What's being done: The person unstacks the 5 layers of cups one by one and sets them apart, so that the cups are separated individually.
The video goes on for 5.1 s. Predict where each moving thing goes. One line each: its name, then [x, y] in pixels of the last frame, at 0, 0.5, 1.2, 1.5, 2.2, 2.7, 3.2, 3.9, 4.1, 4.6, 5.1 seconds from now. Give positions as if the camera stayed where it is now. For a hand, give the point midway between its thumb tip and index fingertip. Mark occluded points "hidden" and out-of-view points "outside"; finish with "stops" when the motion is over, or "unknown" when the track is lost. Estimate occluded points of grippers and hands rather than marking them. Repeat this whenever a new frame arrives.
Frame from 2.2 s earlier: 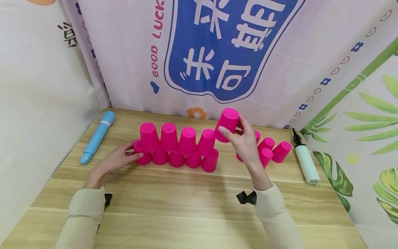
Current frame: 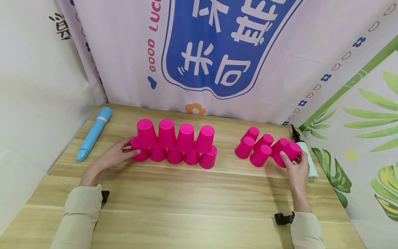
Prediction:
pink plastic cup: [288, 154] [280, 157] [277, 158] stops
pink plastic cup: [205, 138] [205, 138] [205, 138] [205, 138] [205, 138] [205, 138] [205, 139] [225, 138] [235, 141] [246, 150] [249, 158]
right hand: [284, 149] [277, 151] [273, 153] [272, 154] [264, 139] [206, 133] [200, 134] [220, 134] [230, 136] [243, 146] [246, 153]

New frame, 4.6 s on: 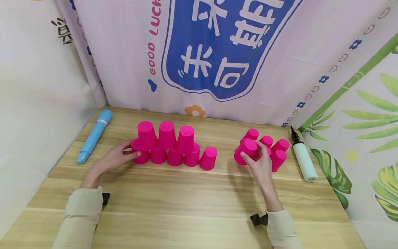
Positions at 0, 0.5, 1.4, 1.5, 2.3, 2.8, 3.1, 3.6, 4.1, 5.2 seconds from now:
pink plastic cup: [246, 151] [249, 159] [247, 162] stops
pink plastic cup: [185, 139] [185, 139] [185, 139] [185, 139] [185, 139] [185, 139] [186, 139] [190, 138] [213, 141] [262, 158]
right hand: [243, 147] [246, 154] [244, 157] [244, 156] [214, 133] [179, 132] [179, 134] [185, 134] [208, 136] [259, 152]

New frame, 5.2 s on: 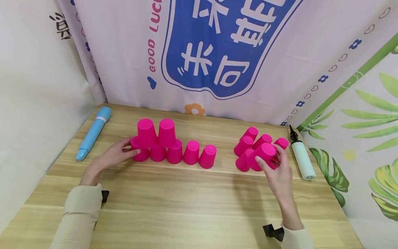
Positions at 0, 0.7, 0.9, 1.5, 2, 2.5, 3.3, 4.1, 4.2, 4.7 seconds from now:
pink plastic cup: [261, 156] [269, 164] [266, 166] [265, 168] [267, 169] [271, 168] stops
pink plastic cup: [167, 133] [167, 133] [167, 133] [167, 133] [167, 133] [167, 133] [167, 133] [169, 134] [177, 134] [219, 144]
right hand: [259, 151] [267, 158] [264, 161] [262, 163] [265, 164] [266, 155] [165, 127] [163, 127] [171, 128] [215, 139]

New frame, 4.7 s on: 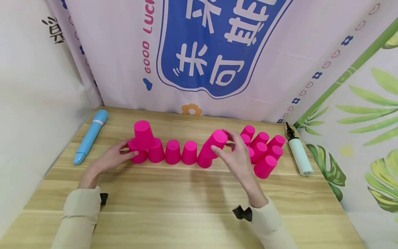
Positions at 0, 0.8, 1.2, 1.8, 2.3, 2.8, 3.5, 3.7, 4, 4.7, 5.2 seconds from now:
pink plastic cup: [215, 143] [250, 170] stops
pink plastic cup: [144, 134] [144, 134] [144, 134] [144, 134] [144, 134] [144, 134] [147, 133] [162, 133] [198, 141] [292, 157] [293, 163]
right hand: [212, 138] [248, 164] [249, 165] [247, 156] [168, 131] [134, 127] [138, 128] [154, 127] [191, 134] [289, 149] [292, 155]

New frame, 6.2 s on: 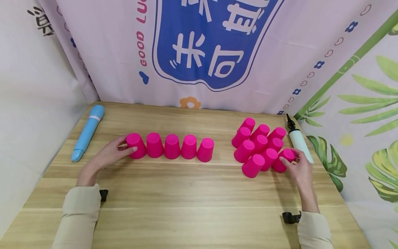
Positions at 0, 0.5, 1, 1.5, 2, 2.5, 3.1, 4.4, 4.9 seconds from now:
pink plastic cup: [205, 150] [205, 150] [205, 150] [205, 150] [205, 150] [220, 132] [226, 130] [229, 126] [229, 126]
right hand: [281, 153] [283, 153] [257, 141] [202, 144] [201, 144] [216, 125] [221, 122] [182, 136] [181, 144]

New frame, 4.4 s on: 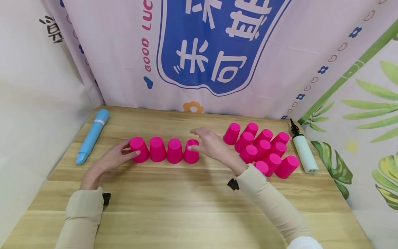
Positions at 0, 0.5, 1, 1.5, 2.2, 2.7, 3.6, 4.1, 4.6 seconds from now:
pink plastic cup: [192, 151] [191, 153] [207, 145] [224, 146] [230, 147] stops
right hand: [185, 139] [184, 147] [200, 140] [217, 139] [223, 141] [225, 141] [166, 145] stops

